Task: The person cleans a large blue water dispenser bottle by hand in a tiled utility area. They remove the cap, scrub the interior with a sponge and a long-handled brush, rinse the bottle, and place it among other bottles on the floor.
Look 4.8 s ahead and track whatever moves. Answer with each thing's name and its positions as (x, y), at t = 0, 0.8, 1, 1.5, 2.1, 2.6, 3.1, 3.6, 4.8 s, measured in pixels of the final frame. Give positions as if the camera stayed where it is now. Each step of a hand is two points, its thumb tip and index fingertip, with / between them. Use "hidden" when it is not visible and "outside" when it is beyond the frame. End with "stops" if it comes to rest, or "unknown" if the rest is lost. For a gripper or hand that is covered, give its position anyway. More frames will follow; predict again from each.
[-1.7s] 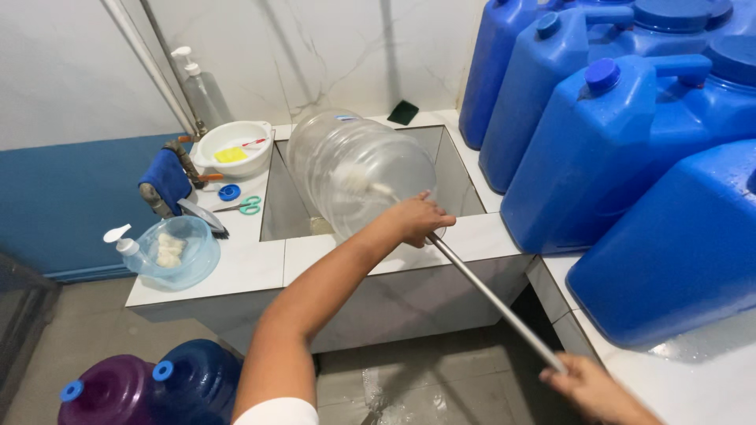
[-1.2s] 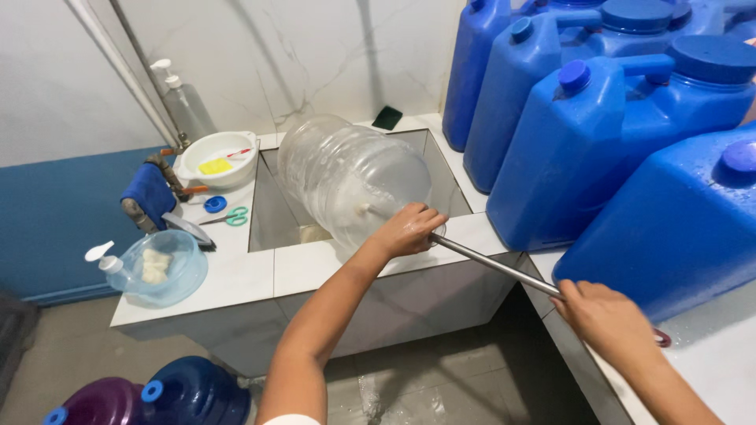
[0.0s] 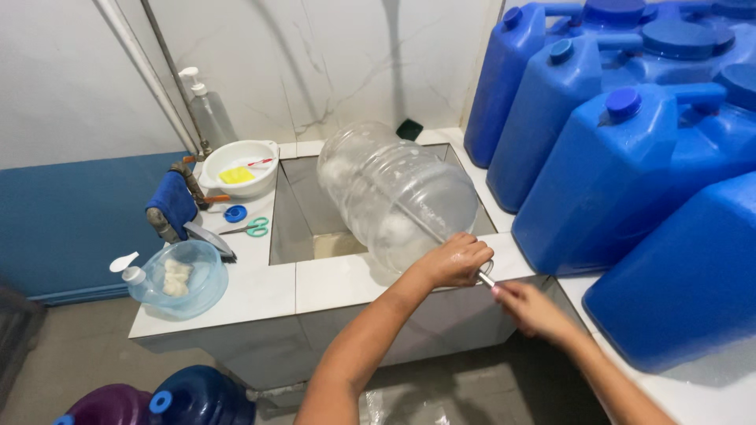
large clear water bottle: (398, 198) (402, 204) (404, 202) (401, 205) (416, 204) (427, 206) (420, 207) (410, 198) (350, 217)
long-handled metal bottle brush: (435, 236) (502, 269) (507, 288) (535, 336) (493, 313) (553, 393) (549, 355) (564, 364) (513, 246)
left hand: (480, 272)/(484, 263) (478, 273)/(491, 259) (477, 273)/(493, 258) (484, 272)/(497, 265) (494, 279)/(496, 275) (498, 291)/(508, 284) (504, 301)/(519, 286) (505, 281)/(520, 259) (368, 171)/(355, 160)
right hand: (490, 292)/(492, 304) (568, 310)/(565, 280) (588, 357)/(604, 363) outside/(615, 399) (489, 317)/(495, 328) (499, 327)/(502, 329) (520, 315)/(519, 323) (542, 289)/(540, 310) (426, 181)/(432, 171)

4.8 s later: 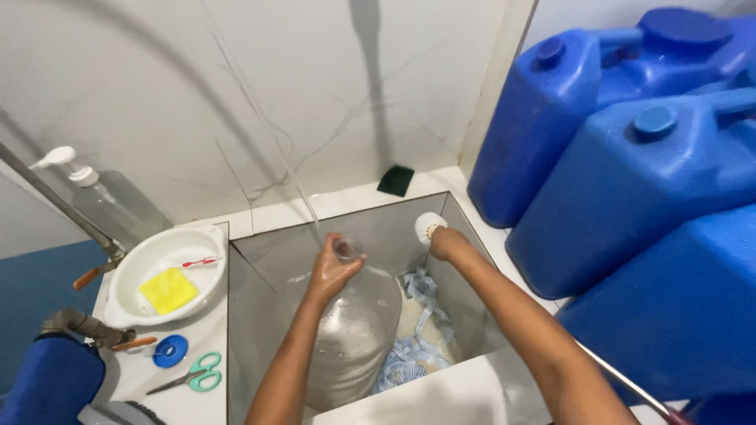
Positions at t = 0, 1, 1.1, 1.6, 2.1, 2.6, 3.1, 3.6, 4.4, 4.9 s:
large clear water bottle: (348, 331) (411, 276) (425, 280) (439, 296) (402, 294) (385, 315) (379, 305) (366, 299) (371, 297) (369, 310)
long-handled metal bottle brush: (573, 342) (511, 321) stops
orange valve lever: (136, 344) (136, 344) (136, 344) (136, 344) (136, 344) (126, 360) (88, 340) stops
left hand: (363, 258)/(342, 240) (326, 306)/(344, 311) (358, 302)/(373, 312) (393, 310)/(397, 327) (177, 308)/(159, 304) (131, 352)/(134, 346) (310, 295)/(302, 295) (327, 264)/(312, 241) (349, 266)/(341, 259) (352, 268)/(329, 252)
right hand: (436, 243)/(440, 227) (481, 222)/(479, 215) (483, 221)/(480, 214) (476, 243)/(484, 237) (426, 259)/(441, 240) (380, 266)/(375, 244) (355, 242)/(359, 238) (322, 227)/(324, 241) (322, 227)/(324, 237) (315, 230)/(320, 234)

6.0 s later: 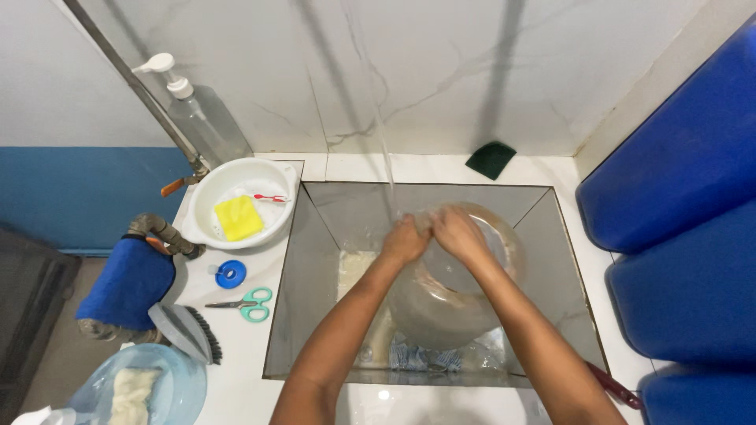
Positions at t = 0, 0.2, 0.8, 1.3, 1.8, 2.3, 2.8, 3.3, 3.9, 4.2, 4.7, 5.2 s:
large clear water bottle: (449, 281) (467, 286) (487, 295) (480, 289) (480, 289) (476, 278) (468, 291) (457, 292) (438, 285) (469, 216) (431, 209) (438, 178)
blue bottle cap: (230, 274) (230, 274) (238, 262) (350, 230) (379, 192) (216, 171) (188, 172) (186, 229) (367, 258) (340, 151) (335, 247) (305, 238)
orange valve lever: (157, 246) (157, 246) (157, 246) (157, 246) (157, 246) (157, 246) (157, 246) (154, 237) (190, 272) stops
orange valve lever: (172, 187) (172, 187) (172, 187) (172, 187) (172, 187) (161, 179) (156, 199) (167, 207) stops
left hand: (434, 226)/(412, 215) (413, 235)/(408, 231) (242, 257)/(236, 249) (349, 222)/(347, 230) (390, 183)/(387, 180) (214, 169)/(206, 165) (198, 181)/(190, 176) (196, 235)/(189, 228) (363, 251)/(371, 247) (334, 153)/(353, 151) (340, 236)/(361, 234) (311, 223)/(324, 216)
right hand: (431, 215)/(442, 219) (475, 246)/(493, 222) (511, 260)/(518, 241) (384, 170)/(381, 177) (380, 168)/(381, 174) (471, 229)/(498, 214) (469, 251)/(504, 234) (437, 249)/(472, 229) (474, 264)/(515, 246) (650, 148)/(596, 158) (490, 240)/(467, 239) (405, 290)/(401, 260)

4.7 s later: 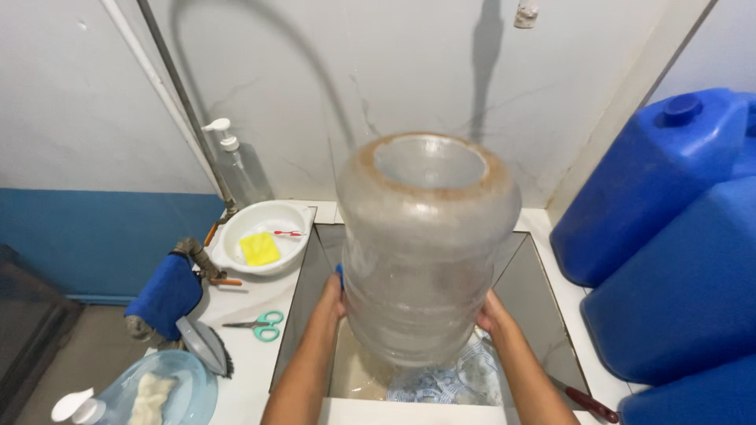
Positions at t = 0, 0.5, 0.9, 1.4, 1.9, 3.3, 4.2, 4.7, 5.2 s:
large clear water bottle: (423, 248) (427, 218) (442, 155) (361, 141) (77, 231) outside outside outside outside
blue bottle cap: (340, 275) (318, 261) (335, 304) (317, 312) outside outside outside outside outside
left hand: (345, 270)/(363, 270) (321, 255)/(332, 251) (332, 295)/(334, 284) (305, 298)/(323, 306) outside/(152, 407) outside outside outside outside
right hand: (474, 273)/(455, 275) (399, 311)/(397, 287) (402, 292)/(407, 261) (359, 294)/(358, 265) outside/(92, 402) outside outside outside outside

